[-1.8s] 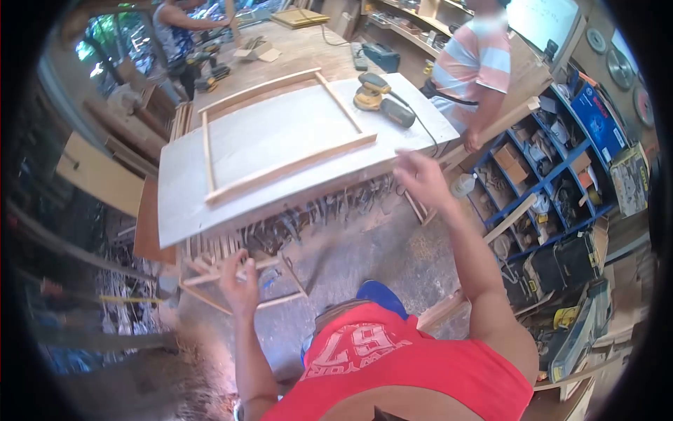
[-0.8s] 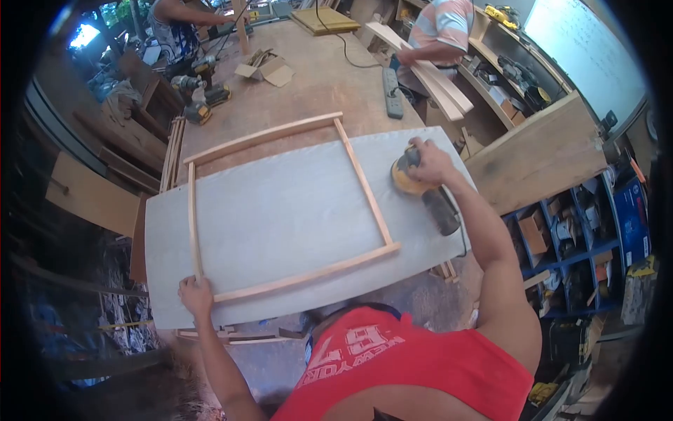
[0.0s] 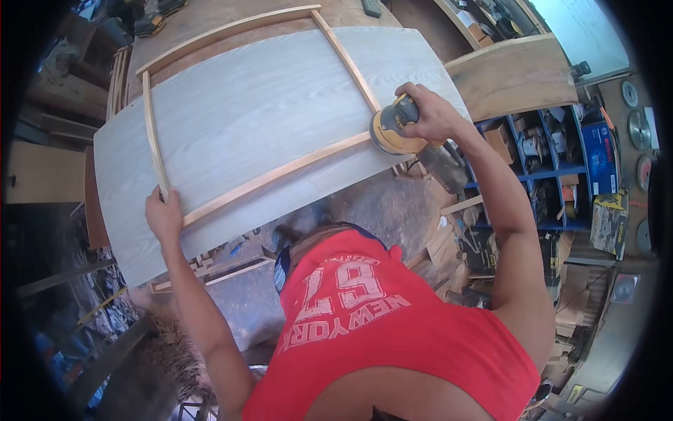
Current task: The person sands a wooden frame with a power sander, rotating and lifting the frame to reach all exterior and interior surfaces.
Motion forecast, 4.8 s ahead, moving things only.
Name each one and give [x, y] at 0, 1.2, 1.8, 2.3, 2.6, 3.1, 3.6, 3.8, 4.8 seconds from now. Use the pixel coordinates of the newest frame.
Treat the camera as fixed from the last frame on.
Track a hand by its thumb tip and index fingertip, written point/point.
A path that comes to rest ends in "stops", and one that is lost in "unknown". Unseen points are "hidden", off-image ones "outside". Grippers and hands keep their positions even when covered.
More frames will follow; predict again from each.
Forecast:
rectangular wooden frame: [252, 109] [290, 89] [294, 92] [289, 92] [288, 90] [291, 96] [293, 96] [295, 97] [293, 86]
yellow and black power sander: [403, 128] [423, 107] [323, 158] [274, 192] [237, 221] [377, 127] [433, 106] [422, 116] [392, 142]
left hand: [172, 189]/[159, 186] [230, 180]/[216, 177] [228, 178]/[220, 177] [226, 181]/[218, 182] [225, 180]/[216, 181] [228, 182]/[218, 180] [229, 168]/[209, 161] [227, 166]/[207, 161] [190, 118]/[167, 115]
right hand: [406, 130]/[403, 98] [424, 104]/[422, 73] [326, 169]/[307, 127] [268, 209]/[246, 169] [241, 238]/[217, 195] [372, 123]/[369, 84] [438, 98]/[437, 72] [426, 112]/[425, 82] [396, 145]/[398, 111]

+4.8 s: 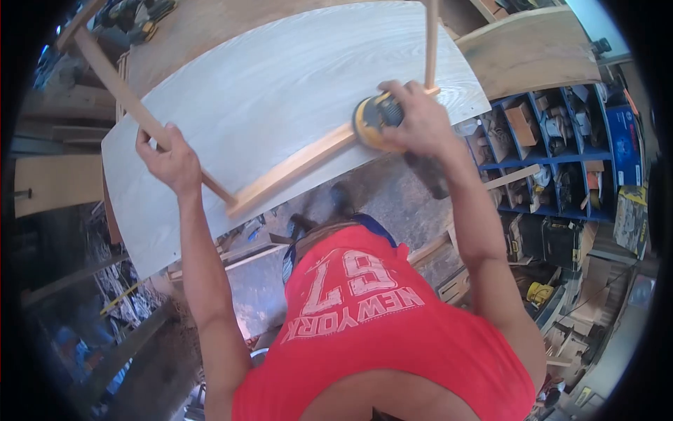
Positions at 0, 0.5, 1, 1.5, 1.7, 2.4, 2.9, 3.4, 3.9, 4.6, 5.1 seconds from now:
rectangular wooden frame: [279, 74] [262, 80] [269, 67] [281, 60] [287, 61] [285, 71] [292, 73] [299, 78] [296, 74] stops
yellow and black power sander: [385, 124] [253, 218] [258, 210] [360, 127] [335, 130] [307, 134] [409, 83] [414, 89] [308, 120] [453, 82] [345, 120]
left hand: [168, 124]/[148, 125] [170, 118]/[155, 112] [178, 113]/[162, 105] [175, 99]/[169, 91] [180, 91]/[175, 86] [194, 98]/[190, 96] [200, 103]/[195, 104] [204, 98]/[202, 104] [202, 100]/[201, 104] [202, 99]/[202, 103] [202, 102]/[195, 103]
right hand: [384, 129]/[385, 90] [264, 245]/[234, 224] [259, 246]/[236, 218] [351, 132]/[362, 94] [330, 136]/[341, 96] [298, 146]/[306, 105] [407, 81]/[413, 51] [413, 89]/[415, 59] [313, 140]/[303, 106] [458, 78]/[452, 52] [342, 148]/[327, 114]

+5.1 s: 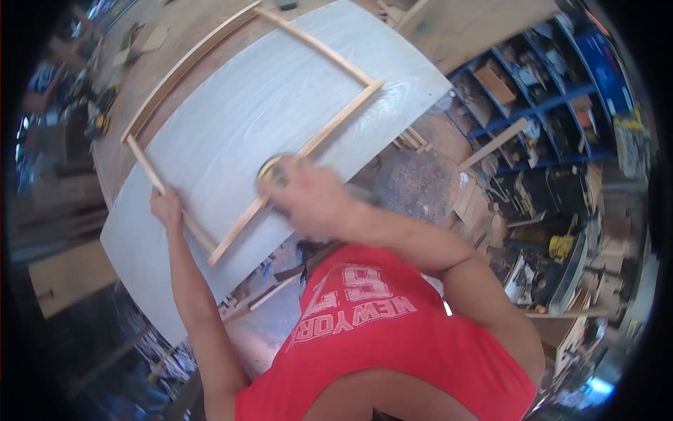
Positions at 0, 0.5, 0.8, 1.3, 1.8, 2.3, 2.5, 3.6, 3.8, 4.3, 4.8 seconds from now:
rectangular wooden frame: [244, 124] [236, 121] [256, 135] [272, 144] [269, 138] [264, 131] [263, 135] [259, 135] [257, 136] [263, 124] [189, 81]
yellow and black power sander: [281, 181] [397, 93] [451, 131] [301, 256] [327, 237] [433, 142] [406, 175] [240, 271] [296, 225] [339, 177] [469, 142]
left hand: [168, 187]/[163, 187] [169, 189]/[164, 185] [182, 202]/[176, 198] [188, 192]/[175, 190] [187, 194]/[177, 193] [185, 196]/[173, 194] [186, 196]/[174, 193] [187, 196]/[175, 191] [187, 197]/[176, 192] [179, 185]/[170, 186] [96, 234]/[94, 240]
right hand: [288, 209]/[262, 183] [398, 100]/[405, 65] [454, 146]/[474, 118] [307, 279]/[310, 266] [326, 260]/[334, 240] [436, 150]/[451, 124] [410, 184]/[425, 153] [251, 287]/[222, 260] [300, 236]/[276, 196] [342, 197]/[321, 156] [485, 161]/[484, 109]

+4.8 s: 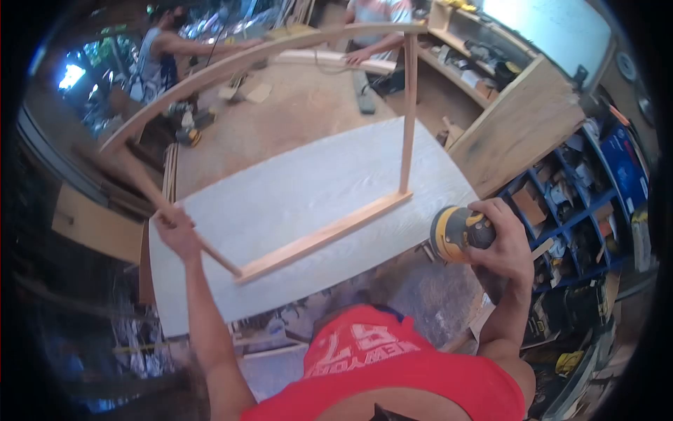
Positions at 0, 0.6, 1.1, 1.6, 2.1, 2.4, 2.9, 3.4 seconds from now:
rectangular wooden frame: [289, 147] [298, 199] [354, 214] [363, 159] [254, 212] [230, 257] [221, 263] [197, 340]
yellow and black power sander: [461, 234] [476, 315] [473, 273] [468, 257] [472, 262] [437, 264] [420, 287] [413, 286]
left hand: [174, 207]/[169, 210] [124, 237]/[116, 227] [221, 209]/[183, 152] [354, 67]/[356, 33] [180, 135]/[186, 103] [118, 202]/[116, 177] [140, 214]/[138, 162] [108, 358]/[99, 347]
right hand: [470, 249]/[473, 211] [482, 327]/[499, 286] [484, 281]/[485, 247] [474, 265]/[474, 235] [477, 272]/[476, 244] [447, 272]/[442, 245] [431, 294]/[431, 260] [420, 293]/[423, 260]

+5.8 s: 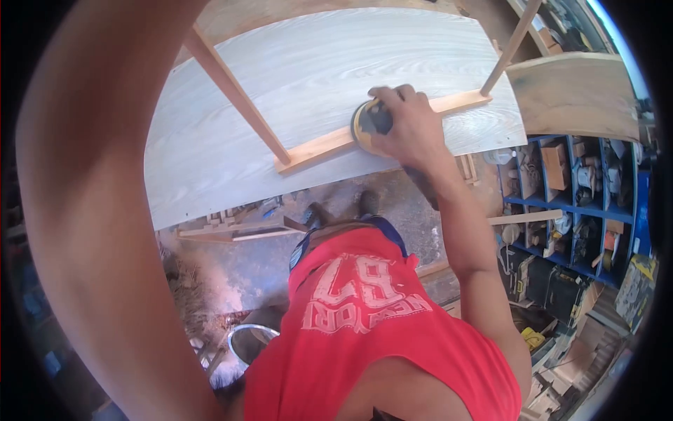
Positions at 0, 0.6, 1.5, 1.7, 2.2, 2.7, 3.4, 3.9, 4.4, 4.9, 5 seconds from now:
rectangular wooden frame: hidden [363, 44] [378, 70] [391, 57] [334, 67] [346, 68] [305, 75] [279, 82] [274, 81] stops
yellow and black power sander: hidden [344, 143] [467, 99] [475, 104] [400, 129] [482, 101] [307, 150] [233, 183] [225, 192] [235, 181] [228, 186]

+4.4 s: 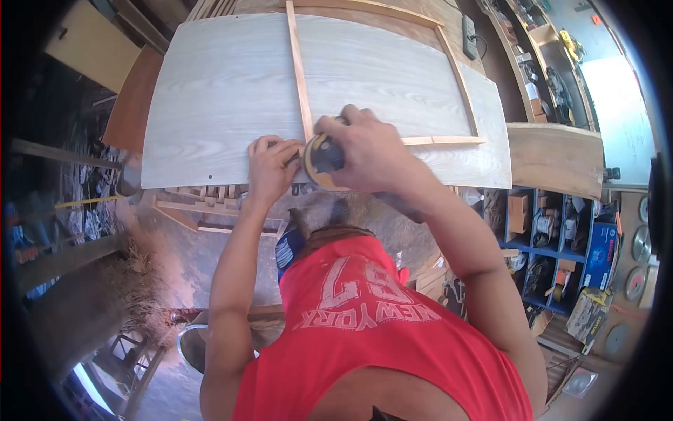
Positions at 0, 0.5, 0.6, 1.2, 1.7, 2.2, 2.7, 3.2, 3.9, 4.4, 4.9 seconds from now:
rectangular wooden frame: [381, 76] [379, 76] [380, 74] [393, 83] [400, 84] [390, 76] [394, 87] [397, 81] [395, 82] [388, 82] [403, 69]
yellow and black power sander: [330, 159] [345, 151] [335, 153] [356, 136] [449, 133] [415, 136] [355, 132] [469, 136] [340, 128] [472, 132] [504, 145]
left hand: [303, 160]/[300, 148] [303, 161]/[300, 148] [305, 161]/[301, 147] [307, 162]/[302, 148] [313, 161]/[305, 149] [309, 162]/[304, 149] [310, 162]/[305, 148] [311, 162]/[305, 150] [303, 165]/[300, 151] [309, 80]/[277, 74] [313, 57]/[295, 48]
right hand: [340, 168]/[327, 127] [348, 159]/[336, 119] [340, 161]/[327, 121] [358, 146]/[356, 106] [448, 128]/[453, 103] [414, 139]/[418, 107] [356, 149]/[362, 113] [471, 124]/[478, 106] [343, 148]/[341, 112] [472, 129]/[476, 107] [507, 144]/[513, 128]

